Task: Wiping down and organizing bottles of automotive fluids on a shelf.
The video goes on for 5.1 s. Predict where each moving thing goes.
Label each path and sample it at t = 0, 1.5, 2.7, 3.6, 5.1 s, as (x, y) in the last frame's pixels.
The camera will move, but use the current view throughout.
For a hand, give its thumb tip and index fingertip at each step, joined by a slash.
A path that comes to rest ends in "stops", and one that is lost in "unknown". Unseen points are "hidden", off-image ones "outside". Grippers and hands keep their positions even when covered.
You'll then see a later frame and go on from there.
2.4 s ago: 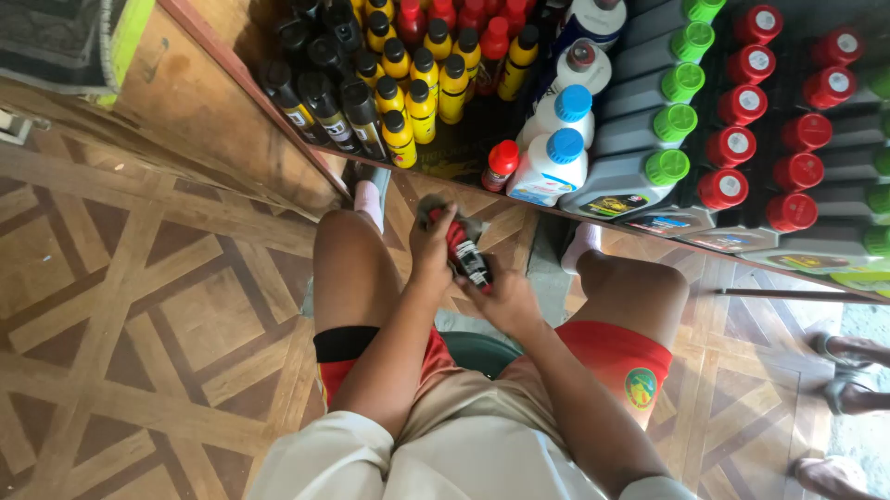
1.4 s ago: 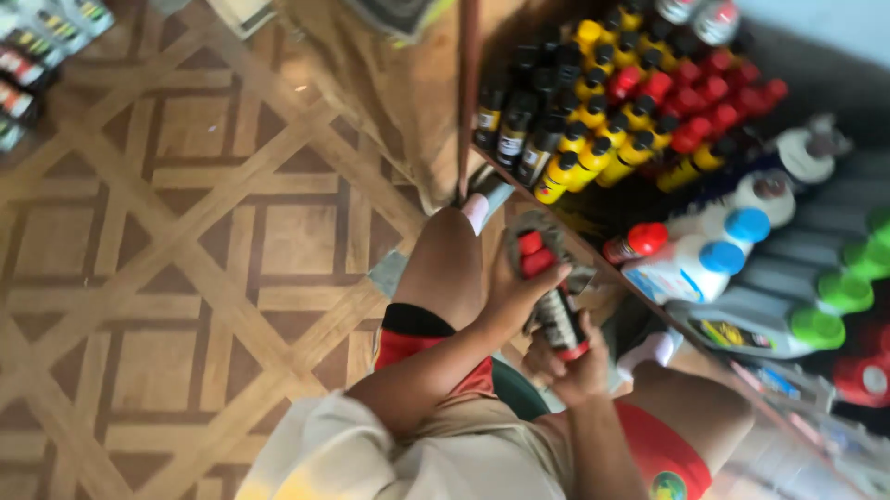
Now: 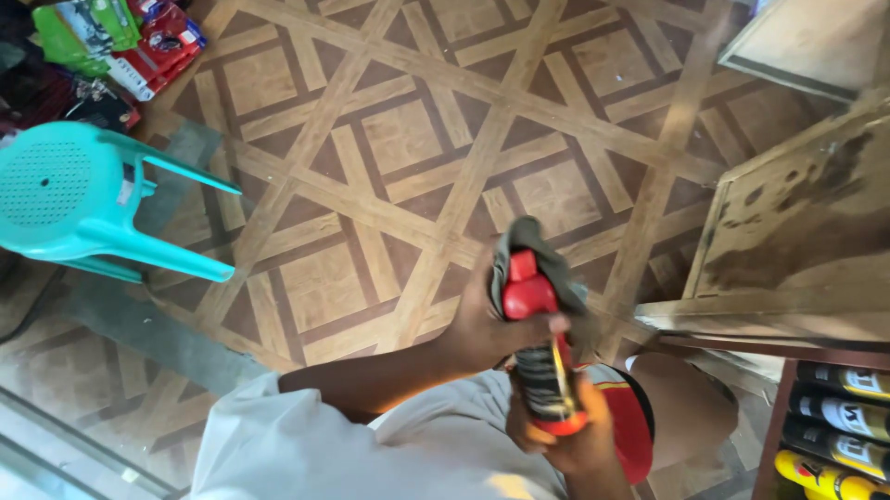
grey cloth: (545, 264) (592, 297) (584, 331) outside outside
red bottle with black label: (542, 347) (579, 360) (558, 373) (612, 491) outside
left hand: (558, 330)/(536, 252) (606, 326)/(593, 285) (564, 357)/(572, 316) (654, 480)/(607, 490) outside
right hand: (588, 373)/(511, 383) (541, 404)/(588, 387) (605, 421)/(551, 382) outside/(692, 494) outside

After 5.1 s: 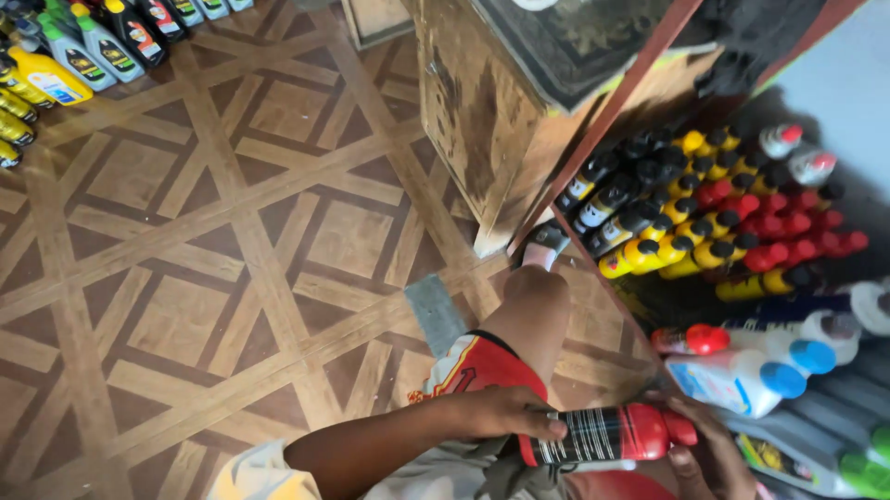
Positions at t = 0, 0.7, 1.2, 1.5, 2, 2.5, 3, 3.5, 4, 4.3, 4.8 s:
grey cloth: (512, 467) (633, 350) (635, 336) (641, 322) (638, 322) (632, 309) (596, 329) (618, 288) (595, 301) stops
red bottle with black label: (606, 435) (713, 343) (684, 332) (698, 318) (693, 319) (689, 310) (675, 319) stops
yellow bottle with black cap: (758, 285) (758, 285) (758, 285) (758, 285) (758, 285) (758, 285) (746, 288) (733, 299) (627, 284) (631, 283) (639, 290)
left hand: (557, 429)/(546, 449) (629, 375)/(641, 332) (651, 351)/(655, 315) (662, 343)/(653, 309) (653, 344)/(656, 309) (630, 322)/(644, 296) (601, 304)/(601, 314) (614, 293)/(620, 298) (602, 293)/(595, 302) (599, 290)/(590, 303) (593, 299)/(598, 304)
right hand: (671, 451)/(673, 401) (701, 371)/(712, 344) (736, 380)/(739, 364) (656, 491)/(675, 469) (707, 444)/(720, 433) (839, 398)/(832, 391) (758, 304)/(774, 286) (765, 293)/(779, 283) (641, 283)/(643, 275) (688, 270)/(683, 264) (677, 294)/(675, 299)

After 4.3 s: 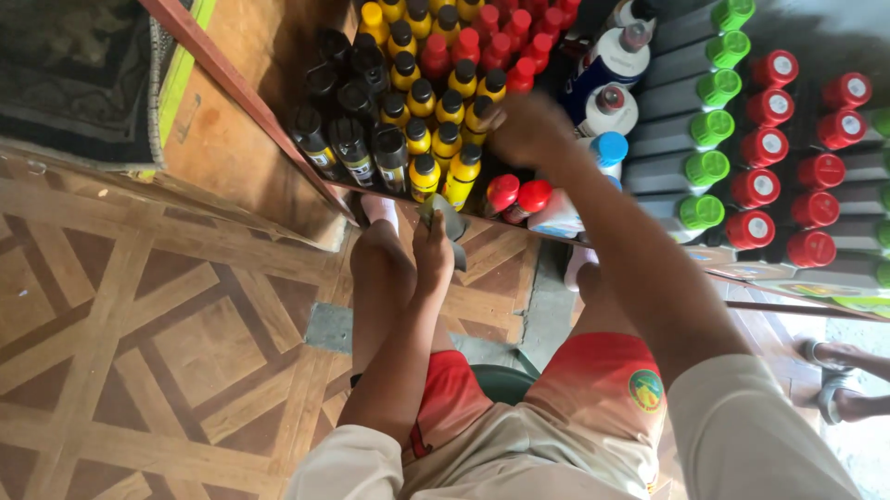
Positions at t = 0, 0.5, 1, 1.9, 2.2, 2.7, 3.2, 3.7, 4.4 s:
grey cloth: (445, 222) (444, 218) (452, 230) (456, 231) (449, 226) (491, 205) (545, 304) (555, 296) (525, 279)
red bottle with printed label: (519, 81) (519, 81) (519, 81) (519, 81) (543, 70) (545, 255) (539, 335) (545, 332) (522, 321)
left hand: (442, 207)/(448, 220) (444, 220)/(453, 218) (457, 218)/(462, 226) (441, 234)/(451, 240) (433, 239)/(438, 240) (536, 281)/(527, 226) (570, 318)/(541, 293) (565, 314)/(543, 293) (533, 295)/(515, 269)
right hand: (492, 127)/(487, 123) (508, 146)/(512, 148) (511, 150)/(519, 147) (534, 107)/(531, 107) (550, 111)/(538, 93) (577, 234)/(542, 202) (507, 382)/(542, 329) (566, 337)/(519, 352) (551, 325)/(517, 338)

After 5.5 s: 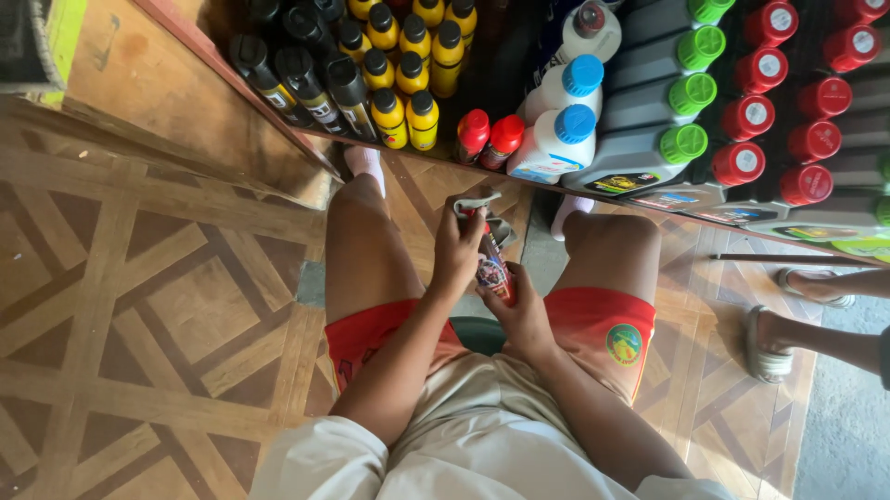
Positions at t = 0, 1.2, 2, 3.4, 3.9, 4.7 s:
grey cloth: (481, 215) (456, 231) (528, 289) (494, 335) (518, 271) (488, 287)
red bottle with printed label: (489, 264) (487, 265) (509, 285) (492, 305) (525, 286) (526, 277)
left hand: (486, 211)/(480, 205) (480, 219)/(447, 213) (524, 251)/(527, 251) (512, 326)/(516, 298) (528, 312)/(525, 270) (507, 292)/(507, 272)
right hand: (475, 287)/(502, 265) (483, 295)/(506, 261) (564, 263)/(578, 232) (526, 280)/(519, 261) (548, 248)/(555, 268) (571, 260)/(570, 247)

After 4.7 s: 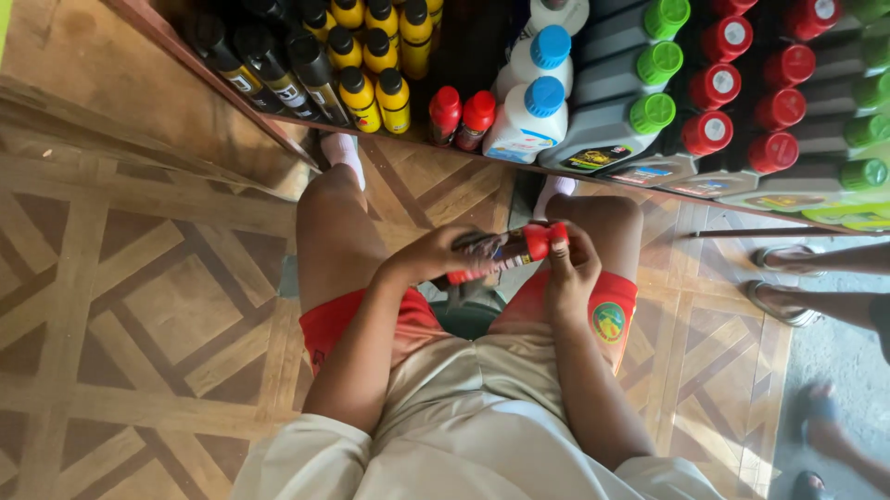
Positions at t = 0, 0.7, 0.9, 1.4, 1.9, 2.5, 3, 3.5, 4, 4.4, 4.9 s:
grey cloth: (473, 267) (434, 183) (430, 185) (433, 178) (437, 182) (442, 190) (429, 178) (447, 195) (464, 208) (478, 202) (511, 220)
red bottle with printed label: (509, 253) (446, 79) (443, 25) (469, 78) stops
red bottle with printed label: outside outside outside outside outside outside (465, 37) (512, 195) (526, 208) (570, 268) (562, 279)
left hand: (492, 271)/(492, 252) (428, 166)/(426, 169) (429, 175)/(428, 170) (434, 183)/(434, 168) (435, 186)/(434, 167) (427, 180)/(436, 168) (378, 155)/(425, 144) (406, 164)/(441, 156) (447, 222)/(447, 158) (465, 236)/(456, 137) (477, 213)/(475, 180)
right hand: (555, 237)/(554, 224) (499, 97)/(540, 57) (497, 24)/outside (503, 73)/(515, 69) (476, 59)/(521, 52) outside (515, 39)/outside (514, 195)/(527, 164) (538, 192)/(555, 173) (492, 216)/(515, 162) (519, 219)/(523, 219)

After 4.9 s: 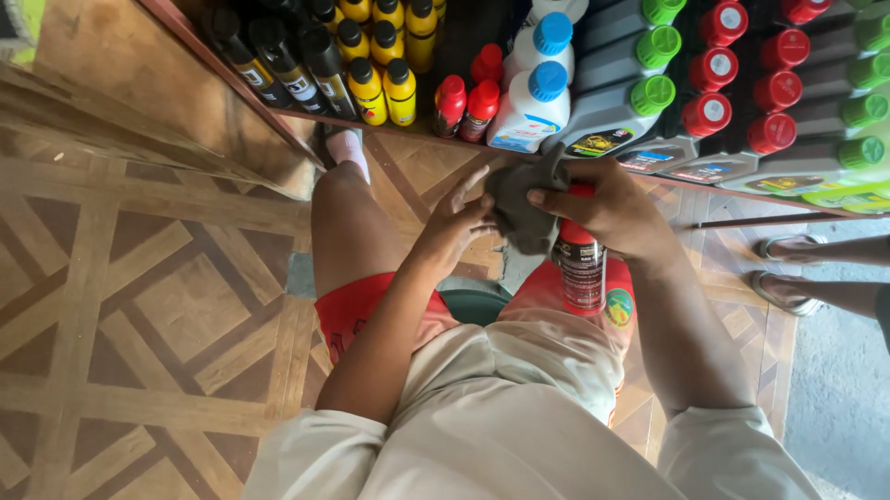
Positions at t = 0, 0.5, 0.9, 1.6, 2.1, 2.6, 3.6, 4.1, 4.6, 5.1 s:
grey cloth: (526, 204) (524, 236) (532, 223) (488, 215) (495, 194) (479, 203) (450, 168) (449, 168) (489, 211) (526, 275)
red bottle with printed label: (581, 257) (585, 280) (593, 255) (500, 238) (467, 234) (459, 243) (461, 225) (460, 221) (470, 223) (501, 266)
left hand: (492, 199)/(486, 169) (444, 181)/(495, 196) (502, 230)/(515, 207) (516, 226)/(504, 194) (498, 212)/(469, 194) (467, 205)/(455, 190) (473, 184)/(453, 174) (477, 188)/(450, 169) (476, 194)/(470, 184) (507, 233)/(521, 240)
right hand: (537, 201)/(540, 201) (566, 210)/(566, 211) (571, 184)/(569, 187) (535, 162)/(519, 137) (476, 262)/(469, 253) (472, 269)/(469, 271) (456, 260)/(473, 250) (457, 248)/(465, 240) (511, 229)/(511, 246) (538, 224)/(527, 205)

